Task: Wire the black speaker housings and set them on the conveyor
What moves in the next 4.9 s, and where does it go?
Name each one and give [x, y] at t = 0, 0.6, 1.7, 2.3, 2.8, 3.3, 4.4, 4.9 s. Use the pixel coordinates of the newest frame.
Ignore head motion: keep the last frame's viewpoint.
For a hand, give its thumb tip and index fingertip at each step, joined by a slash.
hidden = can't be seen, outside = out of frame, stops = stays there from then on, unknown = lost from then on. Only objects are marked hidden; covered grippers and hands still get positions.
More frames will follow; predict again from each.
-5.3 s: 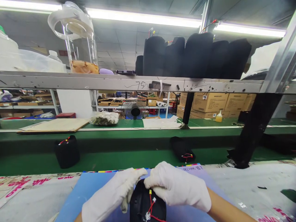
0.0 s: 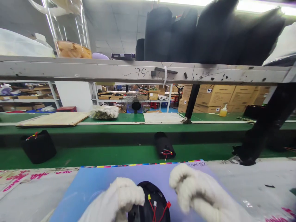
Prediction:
black speaker housing with wires: hidden [148, 210] [147, 209] [151, 206] [144, 202] [126, 145] [115, 145] [115, 145]
black speaker housing with wires: [164, 146] [164, 146] [164, 146] [164, 146] [164, 146] [164, 146] [153, 190] [152, 188]
right hand: [180, 195]/[179, 208] [167, 206]/[146, 187] [164, 197]/[153, 201] unknown

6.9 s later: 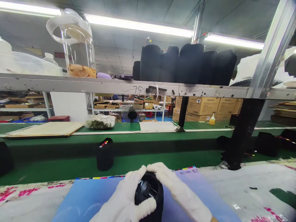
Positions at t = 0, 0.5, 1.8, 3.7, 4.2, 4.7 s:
black speaker housing with wires: [149, 197] [146, 196] [147, 196] hidden [142, 196] [145, 193]
left hand: [151, 199]/[145, 168] [135, 172]/[139, 163] [135, 176]/[137, 162] unknown
right hand: [156, 178]/[147, 170] [150, 184]/[143, 166] [151, 171]/[143, 161] [155, 174]/[148, 177] [142, 187]/[138, 174] [142, 174]/[140, 170]

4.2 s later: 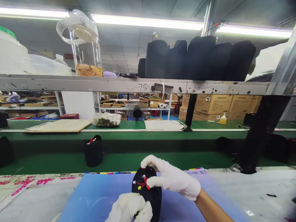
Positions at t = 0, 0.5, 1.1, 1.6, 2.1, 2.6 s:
black speaker housing with wires: [147, 194] [150, 191] [150, 192] [151, 191] [152, 189] [149, 191]
right hand: [147, 185]/[143, 172] [148, 172]/[145, 168] [170, 220]/[164, 207] [164, 206]/[155, 193] [170, 207]/[163, 179] [162, 203]/[158, 195]

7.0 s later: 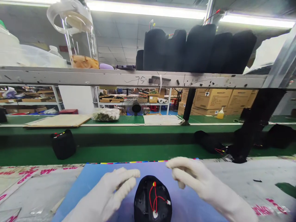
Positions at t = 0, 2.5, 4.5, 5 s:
black speaker housing with wires: [152, 200] [147, 194] [126, 137] [126, 137]
black speaker housing with wires: [209, 142] [209, 142] [144, 172] [145, 173]
left hand: [132, 192]/[138, 179] [104, 173]/[126, 165] [153, 189]/[140, 155] unknown
right hand: [174, 175]/[170, 177] outside/[142, 176] [145, 183]/[142, 172] unknown

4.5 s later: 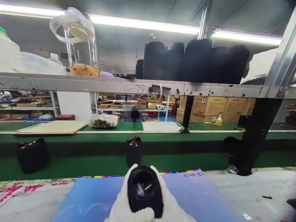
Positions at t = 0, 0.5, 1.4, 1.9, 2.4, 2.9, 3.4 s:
black speaker housing with wires: [145, 192] [146, 193] [149, 195] [149, 196] [150, 193] [149, 192] [152, 190]

